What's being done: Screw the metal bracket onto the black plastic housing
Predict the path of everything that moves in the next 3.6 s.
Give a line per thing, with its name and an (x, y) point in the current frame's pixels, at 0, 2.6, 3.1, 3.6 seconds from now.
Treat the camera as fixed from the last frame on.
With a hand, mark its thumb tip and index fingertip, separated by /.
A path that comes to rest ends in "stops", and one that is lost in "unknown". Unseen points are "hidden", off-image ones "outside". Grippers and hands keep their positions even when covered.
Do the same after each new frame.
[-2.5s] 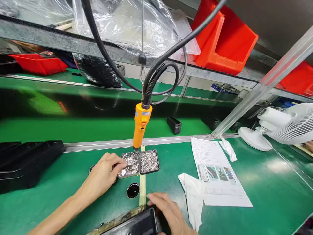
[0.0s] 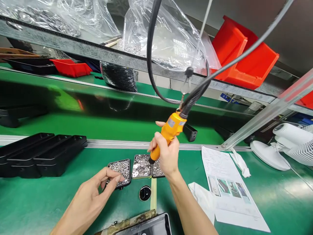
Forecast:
orange electric screwdriver: (168, 134) (172, 166) (176, 164) (219, 186)
black plastic housing: (146, 228) hidden hidden outside
right hand: (157, 131)/(157, 125) (143, 163)/(145, 162) (145, 160)/(147, 160) (167, 186)/(156, 188)

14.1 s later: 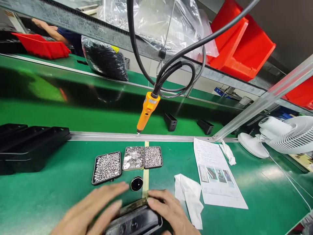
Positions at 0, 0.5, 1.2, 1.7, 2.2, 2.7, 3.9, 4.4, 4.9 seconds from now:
orange electric screwdriver: (147, 111) (147, 111) (147, 111) (147, 111) (147, 111) (147, 111) (164, 146) (161, 152) (158, 154)
small metal washer: hidden hidden (130, 156) (130, 222) (132, 223) stops
small silver screw: hidden hidden hidden hidden hidden hidden (120, 193) (111, 197) (110, 199)
left hand: (119, 194)/(125, 177) (133, 154)/(131, 157) (131, 156)/(129, 160) (116, 226)/(129, 219) outside/(136, 225) (107, 170)/(110, 167) (121, 193)/(118, 196) (118, 196)/(112, 205) (116, 199)/(112, 199)
right hand: outside/(151, 199) (165, 204)/(158, 189) (166, 198)/(157, 191) (167, 197)/(159, 191) (166, 196)/(158, 190) (154, 145)/(167, 124) (144, 137)/(142, 141) (139, 145)/(136, 147) (129, 149)/(129, 150)

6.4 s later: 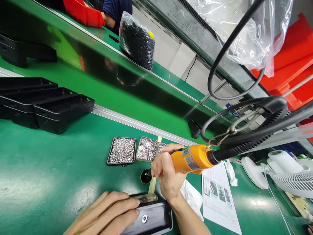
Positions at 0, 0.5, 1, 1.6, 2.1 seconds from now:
orange electric screwdriver: (185, 161) (184, 160) (257, 210) outside outside
small silver screw: hidden hidden (148, 226) outside hidden
right hand: (164, 150)/(166, 152) (164, 150)/(165, 151) (226, 186)/(221, 187) (201, 222)/(192, 214) outside

